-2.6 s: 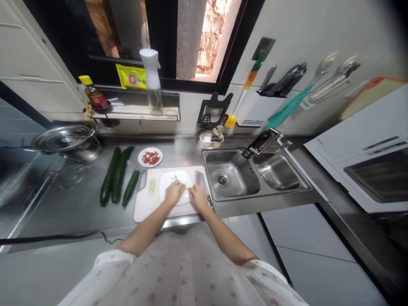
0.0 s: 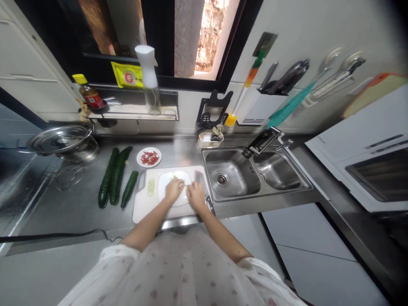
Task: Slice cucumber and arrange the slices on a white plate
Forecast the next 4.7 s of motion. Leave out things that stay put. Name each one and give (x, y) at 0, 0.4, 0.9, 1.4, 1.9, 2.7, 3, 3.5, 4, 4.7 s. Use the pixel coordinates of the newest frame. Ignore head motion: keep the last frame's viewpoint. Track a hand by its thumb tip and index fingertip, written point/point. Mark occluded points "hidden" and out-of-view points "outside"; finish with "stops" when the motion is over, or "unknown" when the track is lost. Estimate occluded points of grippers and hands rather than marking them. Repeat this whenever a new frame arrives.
thin cucumber slice: hidden hidden hidden hidden (149, 193) (159, 184) (168, 182) stops
left hand: (183, 184)/(184, 183) (183, 184)/(184, 183) (175, 192)/(176, 190) (153, 200)/(156, 197) (150, 194)/(146, 192) (158, 184)/(156, 185) (166, 183)/(163, 181) (169, 183)/(166, 181) (167, 180)/(170, 181) (170, 182)/(165, 170)
right hand: (188, 190)/(188, 189) (188, 190)/(187, 188) (190, 191)/(188, 189) (180, 199)/(177, 197) (181, 199)/(178, 196) (179, 192)/(175, 188) (178, 180)/(175, 177) (172, 181)/(171, 182) stops

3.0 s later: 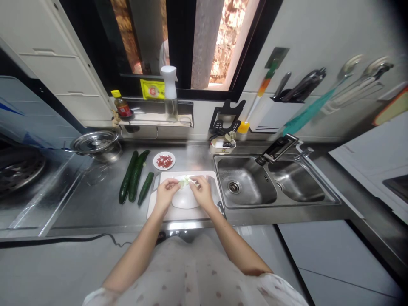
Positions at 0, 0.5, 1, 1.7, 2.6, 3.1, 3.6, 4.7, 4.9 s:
thin cucumber slice: (182, 183) (183, 183) (184, 183) (183, 182) (186, 180) (187, 182) (194, 185) stops
left hand: (180, 183)/(178, 182) (183, 183)/(181, 182) (181, 181)/(184, 182) (185, 182)/(179, 172) (186, 182)/(183, 174) (188, 183)/(184, 179) (192, 188)/(191, 187) (193, 190)/(193, 189) (193, 190)/(194, 188)
right hand: (191, 182)/(189, 179) (186, 182)/(185, 183) (187, 181)/(187, 182) (188, 182)/(187, 184) (188, 183)/(188, 184) (190, 184)/(190, 186) (198, 186)/(198, 186) unknown

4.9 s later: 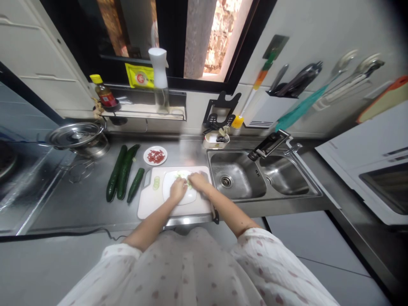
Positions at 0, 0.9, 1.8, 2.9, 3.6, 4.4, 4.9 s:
thin cucumber slice: hidden hidden hidden hidden (155, 184) (159, 182) (171, 182)
left hand: (185, 185)/(186, 184) (187, 187)/(188, 187) (187, 187)/(188, 187) (184, 189)/(190, 186) (155, 187)/(154, 184) (158, 185)/(156, 183) (172, 186)/(171, 178)
right hand: (191, 181)/(190, 181) (193, 183)/(193, 184) (194, 183)/(193, 184) (195, 182)/(193, 182) (188, 189)/(186, 190) (186, 189)/(183, 191) (175, 185)/(174, 182)

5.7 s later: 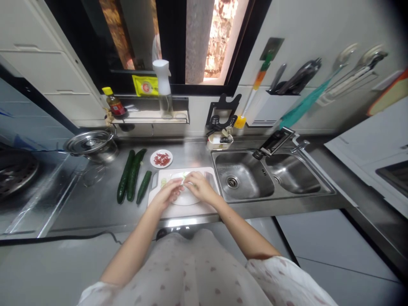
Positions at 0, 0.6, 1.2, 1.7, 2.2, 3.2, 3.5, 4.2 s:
thin cucumber slice: (182, 181) (182, 178) (186, 177) (185, 182) (186, 192) stops
left hand: (183, 181)/(183, 180) (183, 181)/(179, 172) (185, 179)/(181, 170) (185, 186)/(183, 179) (182, 194)/(185, 189) stops
right hand: (185, 183)/(183, 185) (185, 182)/(185, 184) (187, 181)/(187, 184) (187, 190)/(188, 191) (189, 197)/(188, 200) stops

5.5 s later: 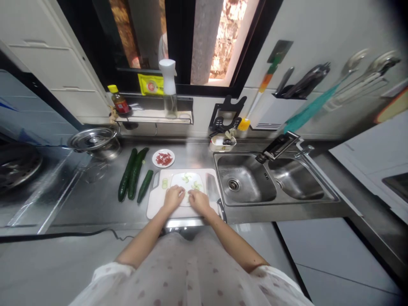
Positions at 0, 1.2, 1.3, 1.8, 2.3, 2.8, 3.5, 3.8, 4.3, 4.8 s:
thin cucumber slice: hidden (166, 183) (167, 183) (177, 180) (178, 181) (180, 179) (180, 178) (181, 179) (184, 186) (186, 194)
left hand: (184, 192)/(184, 192) (166, 184)/(164, 184) unknown
right hand: (191, 196)/(188, 192) (196, 195)/(191, 194) (195, 193)/(190, 191) (181, 180)/(179, 180) (182, 180)/(180, 181) (183, 182)/(182, 183) (184, 182)/(184, 185) (184, 180)/(184, 183) (189, 185)/(187, 186) (190, 191)/(189, 194)

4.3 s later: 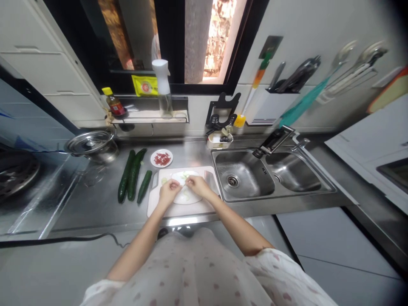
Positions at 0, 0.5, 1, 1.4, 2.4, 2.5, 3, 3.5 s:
thin cucumber slice: (183, 184) (186, 192) (186, 193) stops
left hand: (181, 186)/(179, 185) (182, 194)/(182, 194) (182, 193)/(182, 195) (183, 198)/(185, 196) stops
right hand: (188, 183)/(186, 184) (189, 189)/(189, 192) (190, 191)/(189, 193) stops

